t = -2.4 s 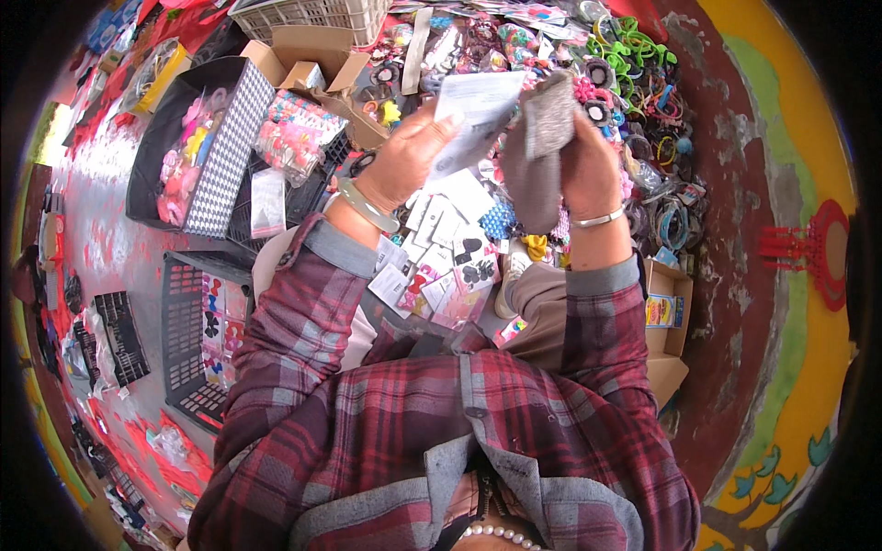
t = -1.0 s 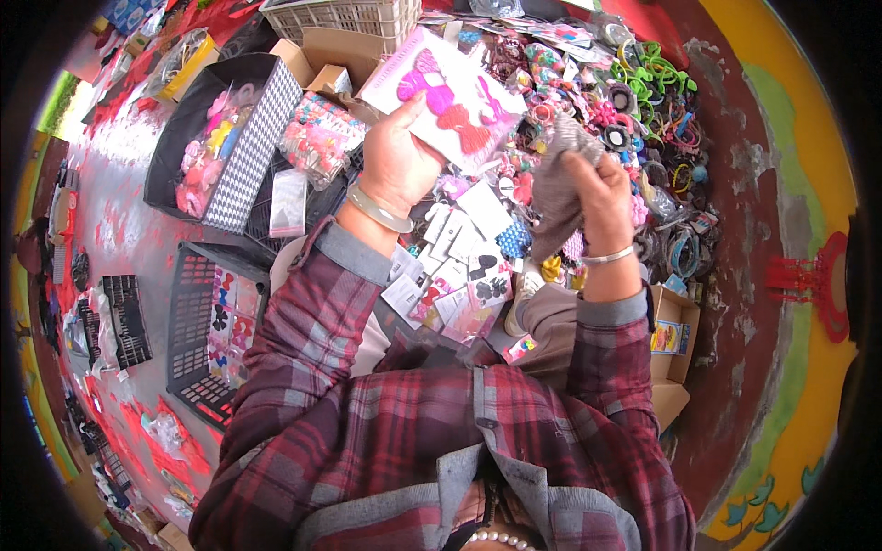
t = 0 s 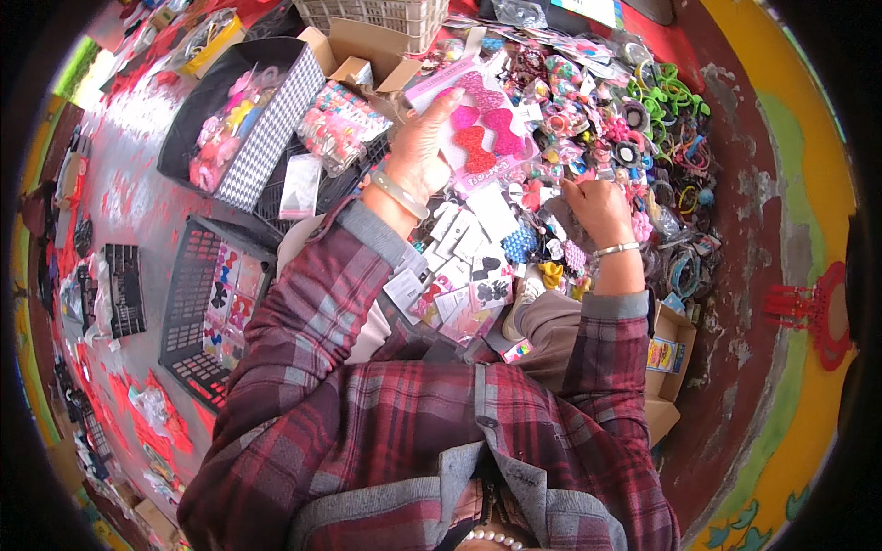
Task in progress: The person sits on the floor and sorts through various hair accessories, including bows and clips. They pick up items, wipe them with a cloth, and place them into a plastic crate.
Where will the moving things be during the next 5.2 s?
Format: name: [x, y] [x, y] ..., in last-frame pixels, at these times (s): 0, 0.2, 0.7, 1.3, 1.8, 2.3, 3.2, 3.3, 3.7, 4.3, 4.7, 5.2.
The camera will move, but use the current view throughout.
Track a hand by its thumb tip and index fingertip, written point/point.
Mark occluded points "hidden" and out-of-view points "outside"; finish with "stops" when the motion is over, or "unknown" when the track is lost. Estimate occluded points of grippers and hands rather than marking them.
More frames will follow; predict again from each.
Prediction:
pack of pink and red glitter bows: [471, 127] [450, 128] [174, 302] [174, 388] [210, 374] [201, 372] [186, 342] [190, 338] [183, 350] [220, 373] [230, 373] [226, 357]
gray-brown wiping cloth: [568, 220] [554, 220] [542, 260] [533, 272] [528, 283] [527, 289] [548, 304] [550, 308] [523, 285] [526, 293] [520, 296] [512, 307]
left hand: [456, 96]/[463, 93] [413, 115]/[417, 116] [204, 251]/[202, 237] [195, 377]/[194, 376] [234, 373]/[235, 370] [236, 362]/[237, 364] [228, 339]/[222, 330] [231, 337]/[224, 328] [229, 350]/[230, 350] [263, 371]/[261, 366] [251, 365]/[250, 372] [247, 345]/[244, 353]
right hand: [565, 183]/[580, 198] [548, 192]/[552, 193] [532, 227]/[554, 237] [515, 244]/[536, 250] [510, 261]/[530, 263] [516, 268]/[521, 268] [539, 278]/[548, 281] [542, 279]/[551, 281] [500, 257]/[521, 261] [518, 274]/[517, 274] [504, 276]/[520, 276] [496, 289]/[512, 291]

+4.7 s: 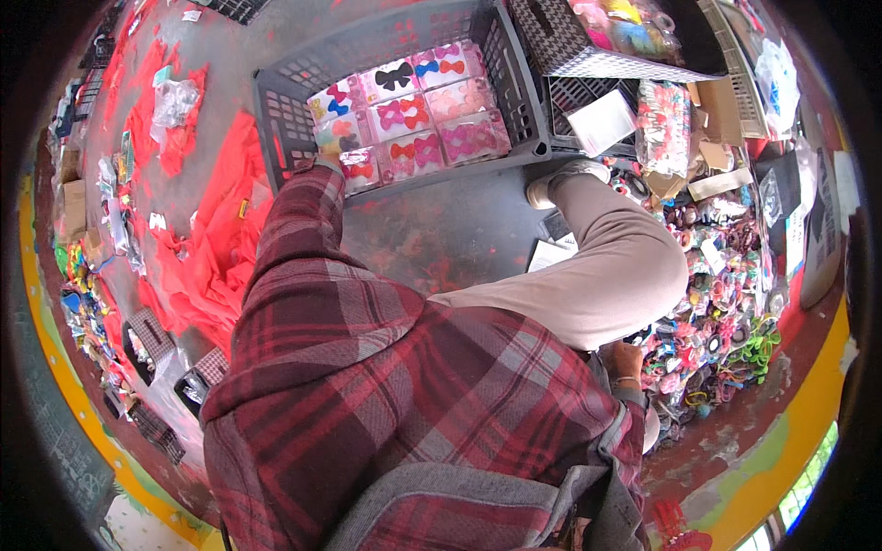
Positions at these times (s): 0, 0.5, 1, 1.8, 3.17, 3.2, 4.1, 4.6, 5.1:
pack of pink and red glitter bows: [357, 169] [391, 147] stops
gray-brown wiping cloth: [605, 360] [599, 362] [628, 354] [640, 409] [706, 424] [705, 422] [699, 409] [719, 426] [712, 399]
pack of gold, pink, red and purple glitter bows: hidden hidden hidden hidden hidden hidden [627, 244] [725, 343] [746, 344]
left hand: [340, 156]/[328, 159] [361, 138]/[345, 139] [471, 168]/[451, 157] [455, 188]/[454, 171] [625, 253]/[618, 251] [602, 250]/[597, 250] [626, 242]/[635, 224] [731, 329]/[736, 329] [756, 328]/[760, 328]
right hand: [614, 340]/[616, 348] [605, 343]/[605, 352] [641, 342]/[641, 337] [653, 383]/[641, 385] [710, 404]/[707, 397] [709, 404]/[706, 397] [700, 390]/[696, 383] [730, 410]/[733, 396] [711, 377]/[712, 373]

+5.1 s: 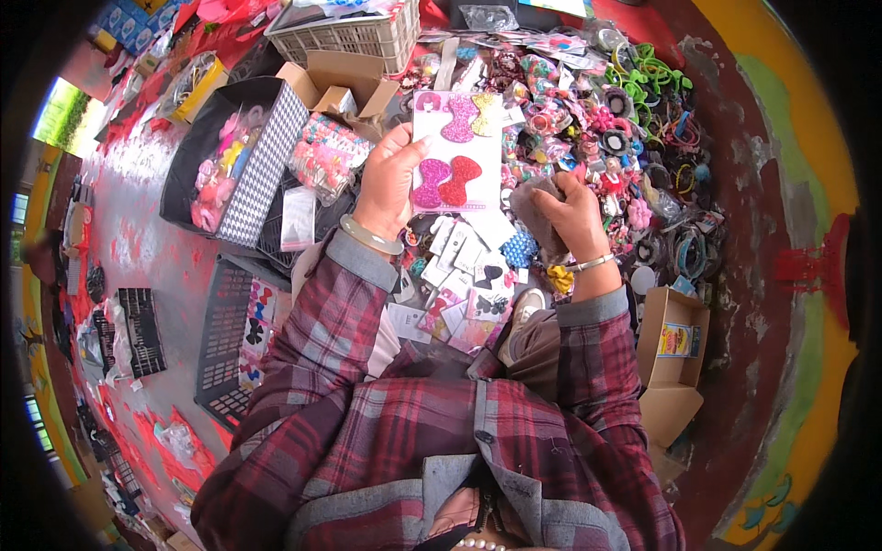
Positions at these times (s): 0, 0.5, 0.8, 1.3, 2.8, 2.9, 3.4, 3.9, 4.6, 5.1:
gray-brown wiping cloth: [540, 214] [549, 216] [553, 218] [528, 216] [499, 226] stops
pack of gold, pink, red and purple glitter bows: [456, 152] [464, 152] [493, 177] [459, 158] [448, 124] [442, 123] [447, 133] [449, 134] [457, 131] [449, 136]
left hand: [427, 138]/[438, 126] [436, 143]/[445, 121] [469, 165]/[481, 141] [437, 148]/[443, 127] [452, 154]/[474, 153] [450, 152]/[472, 154] [456, 161]/[475, 161] [465, 164]/[482, 163] [468, 168]/[487, 171] [455, 160]/[474, 155]
right hand: [539, 195]/[543, 188] [550, 172]/[542, 177] [541, 174]/[534, 171] [521, 177]/[511, 177] [503, 183]/[515, 151] [499, 186]/[511, 160] [494, 185]/[502, 172] [499, 186]/[502, 180] [504, 183]/[504, 184] [504, 178]/[503, 179]

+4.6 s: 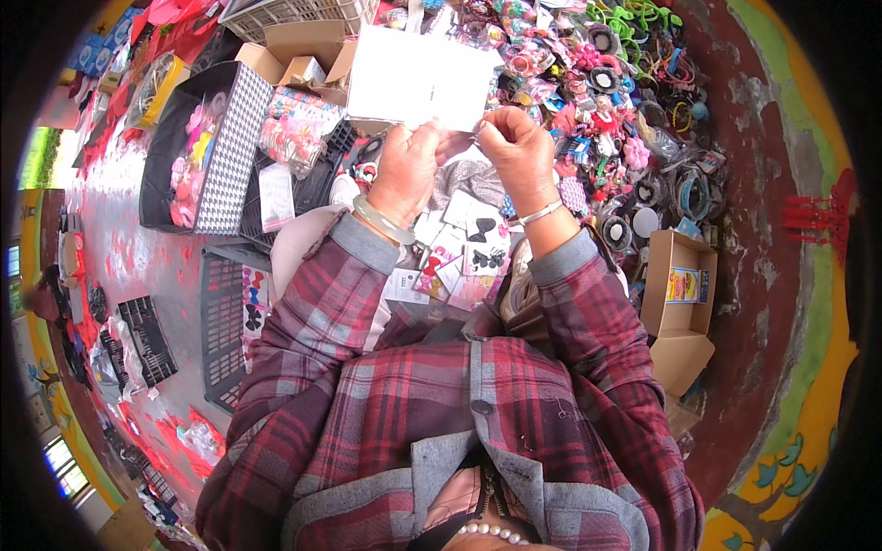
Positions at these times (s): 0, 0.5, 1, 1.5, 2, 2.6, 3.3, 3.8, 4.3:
pack of gold, pink, red and purple glitter bows: [420, 80] [412, 86] [435, 81] [420, 94] [444, 87] [433, 94] [459, 92] [436, 92] [427, 99]
left hand: [437, 118]/[460, 118] [421, 111]/[443, 103] [441, 121]/[459, 116] [429, 119]/[451, 108] [446, 126]/[463, 120] [441, 130]/[460, 121] [455, 137]/[471, 125] [437, 125]/[461, 120] [411, 105]/[443, 98]
right hand: [481, 129]/[482, 131] [479, 124]/[478, 125] [484, 128]/[493, 130] [486, 126]/[495, 132] [485, 127]/[500, 128] [502, 124]/[509, 127] [517, 111]/[522, 115] [523, 100]/[516, 105] [514, 114]/[512, 106]

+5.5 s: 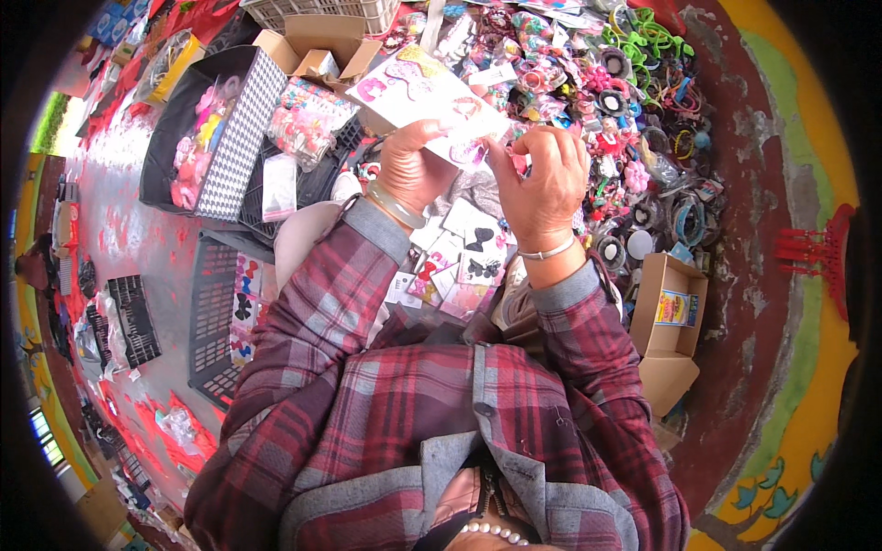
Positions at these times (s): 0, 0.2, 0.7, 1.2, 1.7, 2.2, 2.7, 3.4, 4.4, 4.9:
pack of gold, pink, red and purple glitter bows: [427, 106] [424, 103] [415, 103] [421, 100] [445, 105] [461, 93] [467, 113] [465, 124] [470, 135] [475, 135]
left hand: [446, 119]/[475, 87] [442, 115]/[466, 82] [436, 106]/[454, 76] [453, 128]/[470, 87] [423, 101]/[432, 81] [387, 83]/[425, 58] [384, 69]/[421, 65] [406, 90]/[430, 67] [407, 104]/[406, 93] [421, 108]/[428, 94]
right hand: [498, 140]/[523, 150] [490, 147]/[511, 166] [510, 141]/[499, 132] [507, 146]/[494, 142] [510, 152]/[502, 135] [533, 145]/[522, 136] [546, 144]/[534, 137] [542, 146]/[528, 141] [541, 146]/[525, 146] [538, 148]/[526, 148]

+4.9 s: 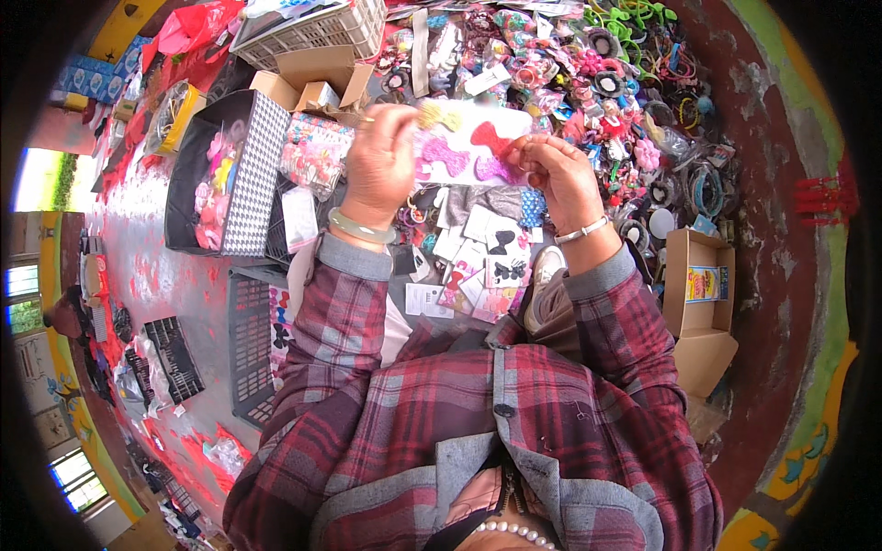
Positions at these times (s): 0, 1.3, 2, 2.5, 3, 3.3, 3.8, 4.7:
pack of gold, pink, red and purple glitter bows: [469, 143] [457, 140] [470, 153] [475, 150] [466, 163] [473, 122] [448, 114] [443, 118]
left hand: [410, 128]/[413, 113] [396, 109]/[418, 104] [410, 139]/[430, 119] [418, 139]/[424, 134] [419, 124]/[435, 126] [398, 110]/[435, 113] [447, 138]/[449, 138] [434, 136]/[445, 131]
right hand: [532, 144]/[520, 146] [530, 143]/[518, 146] [532, 146]/[523, 149] [533, 147]/[524, 150] [531, 151]/[522, 157] [548, 137]/[538, 136] [516, 159]/[500, 138] [522, 144]/[487, 124]

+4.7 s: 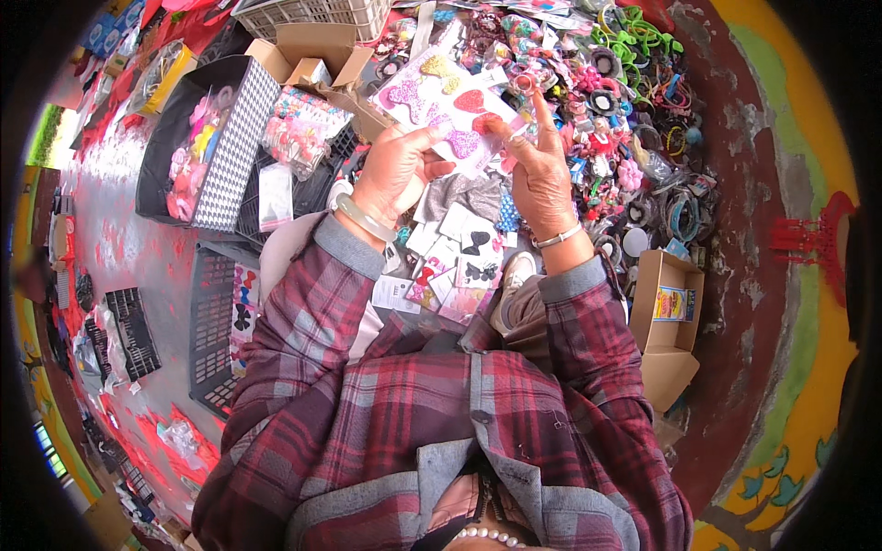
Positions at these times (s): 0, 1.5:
right hand: [521, 149]/[491, 124] [524, 131]/[507, 130]

